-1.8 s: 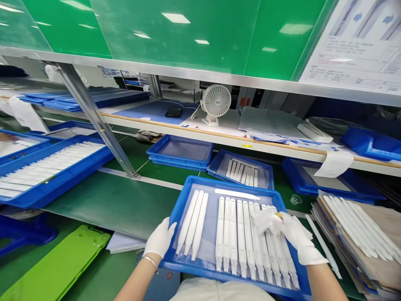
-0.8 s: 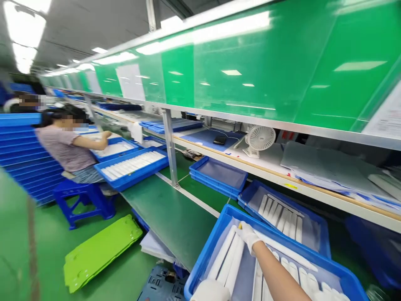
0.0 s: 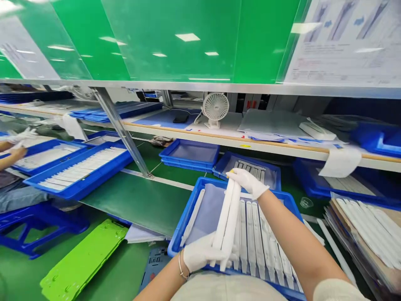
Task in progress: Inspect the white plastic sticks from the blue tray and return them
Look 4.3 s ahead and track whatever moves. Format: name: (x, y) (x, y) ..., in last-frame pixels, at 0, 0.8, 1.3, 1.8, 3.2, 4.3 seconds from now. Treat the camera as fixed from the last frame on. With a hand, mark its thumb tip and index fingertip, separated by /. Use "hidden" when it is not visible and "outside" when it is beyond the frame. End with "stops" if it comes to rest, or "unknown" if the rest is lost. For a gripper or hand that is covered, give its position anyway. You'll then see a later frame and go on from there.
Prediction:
pair of white plastic sticks: (228, 221) (224, 224) (231, 231) (227, 215) (233, 209) (231, 219)
left hand: (226, 259)/(233, 242) (229, 265)/(237, 254) (232, 284)/(239, 276) (227, 270)/(234, 262) (227, 230)/(225, 229) (232, 250)/(235, 230)
right hand: (226, 174)/(231, 179) (219, 198)/(219, 190) (227, 183)/(226, 183) (236, 189)/(233, 191) (237, 192)/(234, 194) (231, 196)/(231, 200)

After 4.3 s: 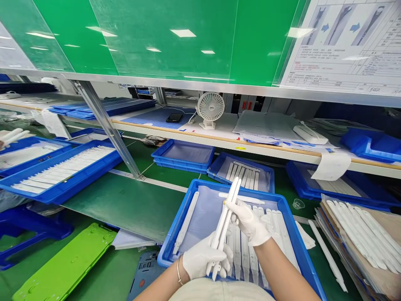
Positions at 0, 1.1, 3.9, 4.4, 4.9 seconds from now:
pair of white plastic sticks: (225, 224) (230, 210) (227, 223) (216, 228) (210, 235)
left hand: (225, 259)/(229, 236) (227, 247)/(224, 218) unknown
right hand: (225, 202)/(225, 205) (225, 197)/(226, 201) (224, 183)/(227, 189) (212, 198)/(217, 200) (240, 197)/(237, 196)

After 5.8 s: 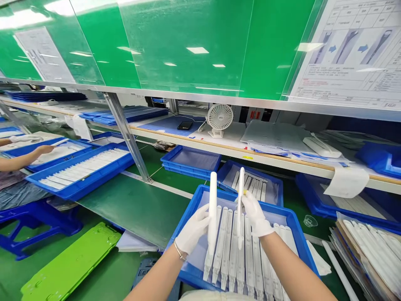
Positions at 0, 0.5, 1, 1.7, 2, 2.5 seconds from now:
white plastic stick: (212, 214) (219, 220) (219, 222) (222, 224) stops
white plastic stick: (241, 207) (232, 228) (227, 220) (227, 222) (228, 218) (230, 218)
left hand: (213, 215)/(212, 206) (221, 223)/(225, 212) (220, 224)/(223, 213) (224, 230)/(227, 214) (230, 254)/(236, 243) (234, 264)/(239, 253)
right hand: (241, 196)/(239, 196) (227, 206)/(224, 210) (235, 203)/(231, 204) (225, 205)/(228, 205) (225, 201)/(229, 202) (229, 199)/(233, 202)

